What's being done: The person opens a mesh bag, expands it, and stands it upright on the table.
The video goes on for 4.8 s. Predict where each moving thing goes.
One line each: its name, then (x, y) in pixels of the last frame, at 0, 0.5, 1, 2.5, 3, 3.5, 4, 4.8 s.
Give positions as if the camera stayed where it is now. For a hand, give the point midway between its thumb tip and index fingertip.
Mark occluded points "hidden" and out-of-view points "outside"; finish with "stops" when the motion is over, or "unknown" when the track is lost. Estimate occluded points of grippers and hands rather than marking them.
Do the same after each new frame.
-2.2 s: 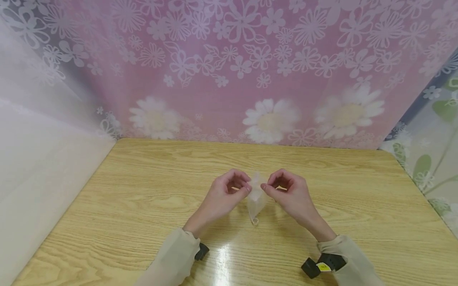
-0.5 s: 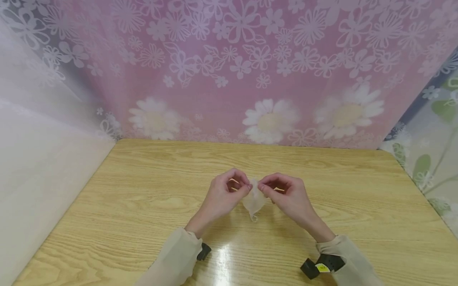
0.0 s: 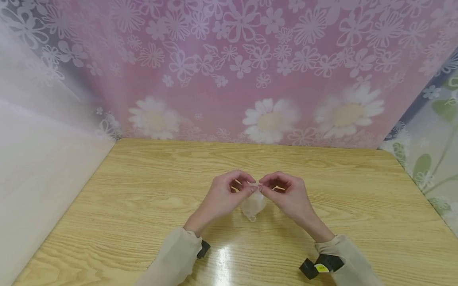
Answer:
small white mesh drawstring bag: (253, 202) (249, 194) (256, 190) (255, 185) (255, 176) (254, 174) stops
left hand: (260, 186) (249, 178) (255, 183) (254, 184) (252, 182) (249, 182) (247, 180) (250, 178)
right hand: (265, 185) (263, 187) (268, 186) (269, 180) (268, 181) (270, 177) stops

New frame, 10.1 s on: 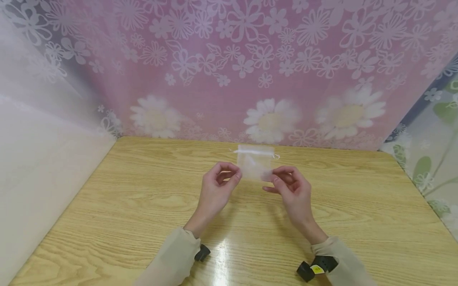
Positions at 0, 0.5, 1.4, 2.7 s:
small white mesh drawstring bag: (255, 163) (259, 168) (251, 182) (249, 189)
left hand: (245, 172) (246, 173) (246, 181) (242, 190)
right hand: (277, 175) (278, 173) (270, 182) (268, 192)

